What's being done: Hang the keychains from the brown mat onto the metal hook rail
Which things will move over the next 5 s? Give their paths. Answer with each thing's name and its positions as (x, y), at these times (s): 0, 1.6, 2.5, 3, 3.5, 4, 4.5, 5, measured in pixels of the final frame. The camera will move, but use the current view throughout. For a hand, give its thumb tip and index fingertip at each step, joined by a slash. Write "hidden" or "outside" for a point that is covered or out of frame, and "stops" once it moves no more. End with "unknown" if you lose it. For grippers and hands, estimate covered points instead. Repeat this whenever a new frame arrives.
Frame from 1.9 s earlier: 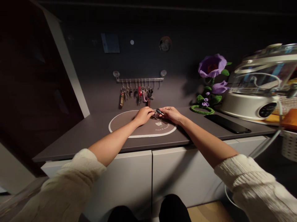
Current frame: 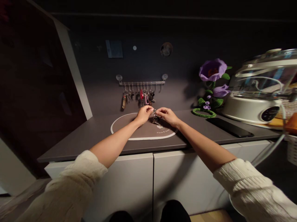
black-headed key bunch: (155, 117) (156, 96) stops
keychain with small red tag: hidden (158, 118) (158, 118) (158, 118) (158, 118) (156, 118) (156, 115) (161, 111)
left hand: (153, 109)/(154, 110) (151, 112)/(151, 114) (150, 112)/(151, 114) (151, 116)/(152, 116) (152, 118)/(153, 118) (152, 117)/(153, 118) (152, 116)/(153, 117) (152, 114)/(154, 115)
right hand: (156, 112)/(156, 113) (159, 89)/(158, 90) unknown

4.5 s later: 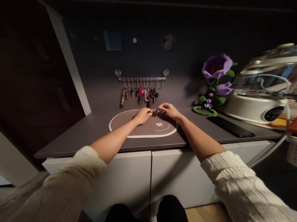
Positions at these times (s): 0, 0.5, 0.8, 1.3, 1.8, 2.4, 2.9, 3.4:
keychain with small red tag: (156, 113) (161, 108) (162, 97) (165, 87) (164, 89) (162, 90) stops
left hand: (151, 113)/(153, 114) (152, 111)/(153, 113) (152, 110)/(153, 112) (151, 110)/(153, 112) (151, 110)/(153, 112) (149, 108)/(148, 102) (138, 124)/(124, 100) (136, 127)/(121, 105)
right hand: (158, 107)/(160, 109) (161, 100)/(162, 103) (162, 90)/(163, 94) (166, 81)/(166, 83) (166, 84)/(165, 85) (161, 93)/(167, 87) (152, 120)/(163, 97) (153, 123)/(161, 102)

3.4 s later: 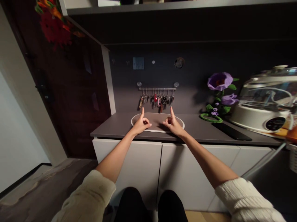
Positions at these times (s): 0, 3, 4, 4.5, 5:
keychain with small red tag: (172, 99) (161, 109) (174, 118) stops
keychain with long tan tag: (141, 102) (141, 112) (135, 120) stops
red carabiner keychain: (155, 99) (148, 118) (146, 126) stops
pink carabiner keychain: (159, 102) (152, 121) stops
brown leather strap keychain: (161, 107) (155, 119) (155, 119) hidden hidden
left hand: (152, 124)/(142, 109) (141, 106)/(143, 108) (145, 108)/(143, 107) (141, 105)/(140, 115) (138, 108)/(138, 120)
right hand: (164, 122)/(171, 108) (162, 109)/(160, 109) (168, 111)/(169, 113) (166, 105)/(167, 118) (169, 109)/(168, 121)

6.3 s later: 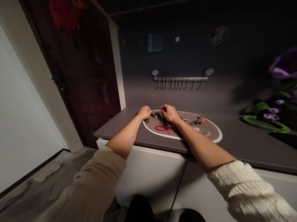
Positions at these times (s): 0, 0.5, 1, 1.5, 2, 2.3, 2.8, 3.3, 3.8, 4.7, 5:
keychain with long tan tag: (147, 120) (150, 116) (153, 112) (155, 110) (157, 109) (158, 108) (157, 110) (157, 109) (157, 109) (156, 110) (160, 102)
left hand: (151, 112)/(151, 113) (148, 115)/(149, 117) (148, 108)/(153, 107) (151, 105)/(155, 105) (153, 104)/(156, 104) (155, 104)/(157, 103) (157, 105)/(158, 106) (156, 105)/(157, 106) (155, 103)/(156, 104) (156, 103)/(157, 101) (152, 102)/(154, 102)
right hand: (161, 110)/(160, 110) (161, 111)/(159, 110) (161, 110)/(159, 110) (160, 107)/(158, 106) (161, 105)/(160, 106) (161, 104)/(161, 105) (158, 106)/(159, 105) (160, 105)/(161, 103) (159, 106)/(159, 104) (161, 102)/(161, 103) (163, 93)/(164, 94)

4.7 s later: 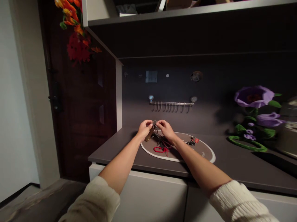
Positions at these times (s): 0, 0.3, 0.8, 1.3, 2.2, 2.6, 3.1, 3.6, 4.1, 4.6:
keychain with long tan tag: (152, 131) (155, 123) (154, 114) (152, 116) (154, 116) (152, 117) stops
left hand: (152, 124)/(153, 122) (148, 123)/(150, 123) (147, 123)/(148, 124) (146, 123)/(147, 124) (145, 126)/(147, 128) (146, 131)/(148, 132) (146, 135)/(147, 135) (146, 131)/(148, 133) (148, 127)/(149, 129) (150, 127)/(152, 128)
right hand: (156, 123)/(157, 124) (158, 115)/(159, 116) (154, 106)/(155, 109) (156, 109)/(156, 109) (156, 116)/(156, 114) (156, 122)/(157, 120) (158, 129)/(155, 127) (156, 131)/(153, 130) (154, 132)/(152, 131) (153, 131)/(153, 131)

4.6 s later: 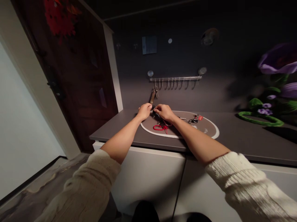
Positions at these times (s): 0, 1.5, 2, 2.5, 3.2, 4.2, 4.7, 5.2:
small dark key bunch: (154, 112) (155, 109) (161, 101) (160, 89) (159, 90) (157, 93) stops
left hand: (151, 106)/(153, 107) (153, 107)/(154, 110) (153, 107)/(154, 109) (154, 107)/(155, 110) (154, 107)/(154, 110) (153, 111)/(154, 112) (154, 115)/(154, 114) (153, 113)/(153, 114)
right hand: (154, 110)/(154, 110) (157, 103)/(158, 103) (161, 97)/(162, 98) (163, 86)/(163, 85) (161, 86)/(162, 85) (161, 96)/(161, 94) (164, 109)/(163, 108) (162, 111)/(159, 110)

